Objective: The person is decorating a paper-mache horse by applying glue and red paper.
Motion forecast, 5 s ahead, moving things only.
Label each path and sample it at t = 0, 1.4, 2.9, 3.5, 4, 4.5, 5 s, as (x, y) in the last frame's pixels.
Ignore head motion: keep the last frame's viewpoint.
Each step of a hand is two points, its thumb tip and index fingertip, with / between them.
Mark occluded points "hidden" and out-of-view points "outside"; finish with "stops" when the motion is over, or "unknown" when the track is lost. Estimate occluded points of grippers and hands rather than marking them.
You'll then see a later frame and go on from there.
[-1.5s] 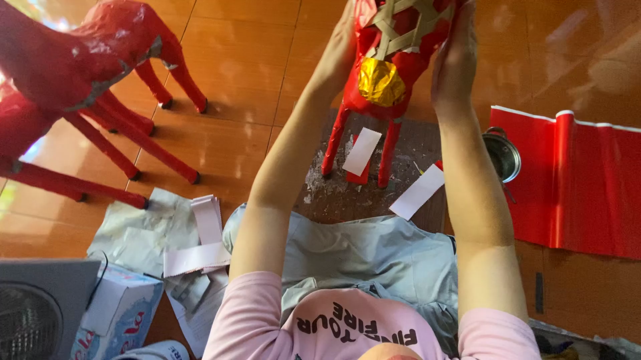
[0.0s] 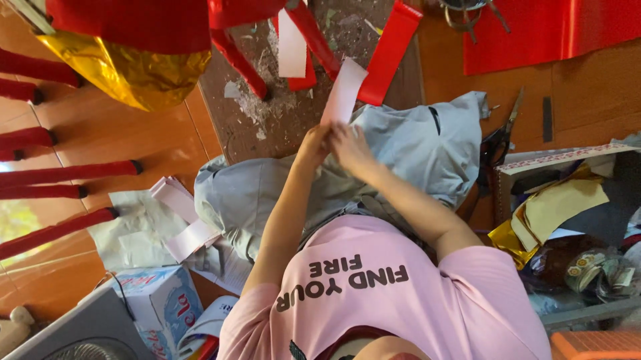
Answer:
red paper strip with white back: (343, 93) (312, 114) (318, 109) (318, 116) (319, 118) (311, 120) (279, 97)
thin glue stick applicator: (469, 22) (413, 119) (350, 142) (300, 101) (318, 107) (448, 5) (451, 9)
left hand: (326, 123)/(331, 123) (320, 132)/(320, 123) (319, 122)/(327, 115) (322, 135)/(336, 130) (323, 136)/(335, 130) (310, 124)/(321, 121) (296, 106)/(298, 97)
right hand: (336, 149)/(333, 136) (413, 107)/(398, 110) (382, 163)/(373, 151) (336, 118)/(320, 107) (353, 124)/(340, 114) (452, 37)/(463, 22) (306, 98)/(300, 95)

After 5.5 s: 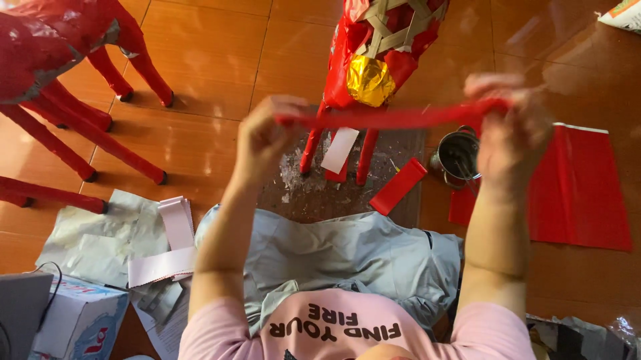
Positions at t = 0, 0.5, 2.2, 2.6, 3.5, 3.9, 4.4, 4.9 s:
red paper strip with white back: (393, 117) outside hidden hidden hidden hidden hidden hidden
stack of red and white paper strips: (398, 186) (398, 186) (398, 186) (398, 186) (401, 171) (405, 173) (368, 195) (377, 186)
right hand: (499, 107)/(482, 105) outside/(506, 15) unknown

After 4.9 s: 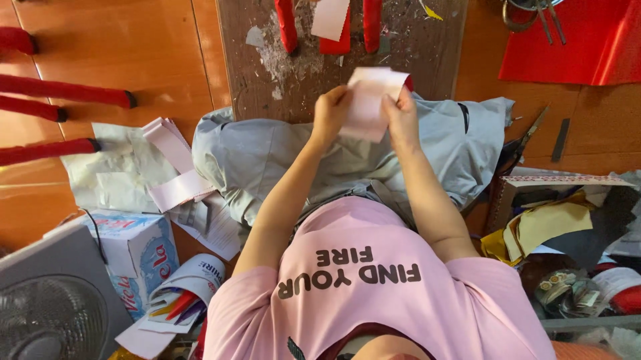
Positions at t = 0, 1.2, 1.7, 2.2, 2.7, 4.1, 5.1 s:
red paper strip with white back: (363, 108) (319, 86) (338, 92) (338, 88) (337, 83) (338, 101) (336, 98)
stack of red and white paper strips: (389, 92) (424, 49) stops
thin glue stick applicator: (544, 22) (486, 11) (375, 126) (302, 69) (344, 124) (320, 79) outside
left hand: (349, 94)/(353, 94) (321, 108)/(325, 97) (334, 102)/(337, 95) (343, 111)/(351, 107) (336, 98)/(350, 95) (337, 122)/(351, 120) (312, 92)/(329, 99)
right hand: (384, 98)/(386, 83) (476, 47)/(463, 46) (396, 119)/(388, 115) (352, 95)/(340, 78) (383, 154)/(376, 141) (359, 109)/(348, 95) (346, 118)/(339, 105)

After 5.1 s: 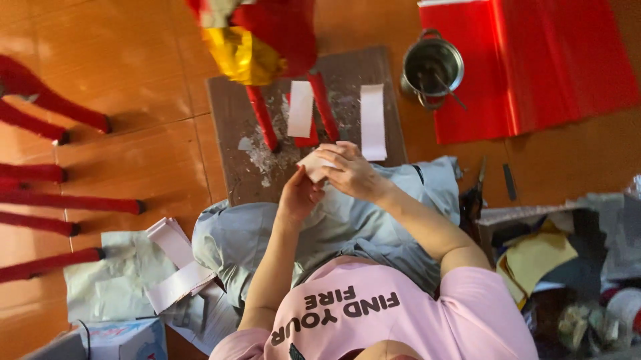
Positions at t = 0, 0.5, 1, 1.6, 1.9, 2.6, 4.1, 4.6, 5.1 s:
red paper strip with white back: (317, 165) (348, 132) outside outside outside outside hidden hidden hidden
stack of red and white paper strips: (373, 122) (373, 122) (373, 122) (373, 122) (373, 122) (373, 122) (395, 113) (389, 123) (392, 121)
left hand: (299, 165)/(313, 169) (300, 157)/(294, 146) outside outside outside outside (264, 165)/(268, 156) (308, 191)/(314, 187) (336, 196)/(341, 193)
right hand: (326, 177)/(318, 167) (389, 108)/(387, 108) outside outside outside outside (387, 133)/(389, 134) (390, 143)/(392, 141) (386, 151)/(390, 150)

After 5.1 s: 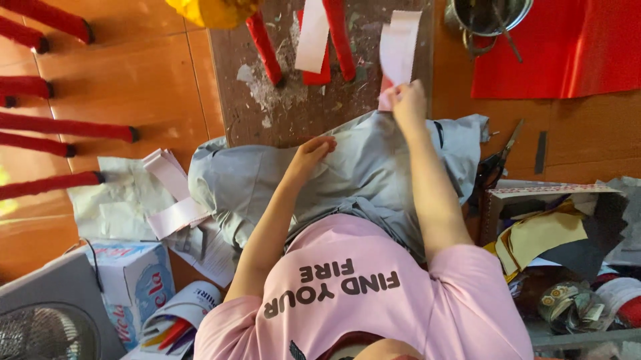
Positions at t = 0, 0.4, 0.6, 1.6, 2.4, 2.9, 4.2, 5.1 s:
red paper strip with white back: (394, 65) (332, 104) (314, 115) (318, 108) (324, 109) (327, 114) (316, 105) (287, 88)
thin glue stick applicator: (472, 22) (472, 22) outside (373, 129) (251, 139) (269, 159) (299, 86) (418, 36)
left hand: (327, 141)/(333, 137) (321, 127)/(327, 124) (310, 129)/(316, 125) (324, 130)/(324, 117) (333, 130)/(343, 125) (321, 124)/(335, 119) (317, 123)/(330, 120) (271, 91)/(288, 80)
right hand: (390, 90)/(396, 89) (369, 101)/(371, 102) (456, 17)/(464, 14) (423, 105)/(415, 105) (339, 145)/(331, 135) (348, 182)/(340, 170) (342, 110)/(334, 98) (404, 114)/(404, 100)

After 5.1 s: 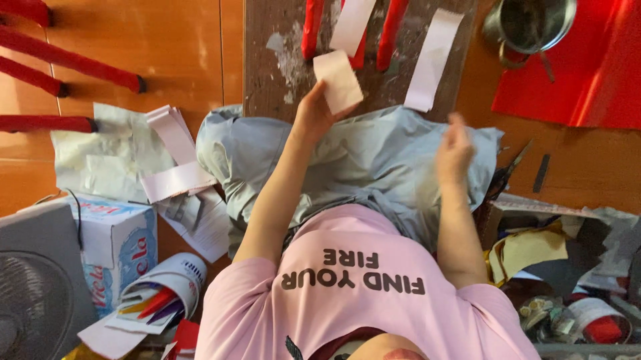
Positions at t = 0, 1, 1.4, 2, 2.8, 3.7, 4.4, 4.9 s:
red paper strip with white back: (338, 81) (338, 64) outside outside outside outside outside outside
left hand: (321, 80)/(340, 73) (286, 51)/(316, 23) outside outside outside outside outside outside
right hand: (448, 130)/(451, 116) (415, 58)/(428, 54) outside outside outside outside outside outside

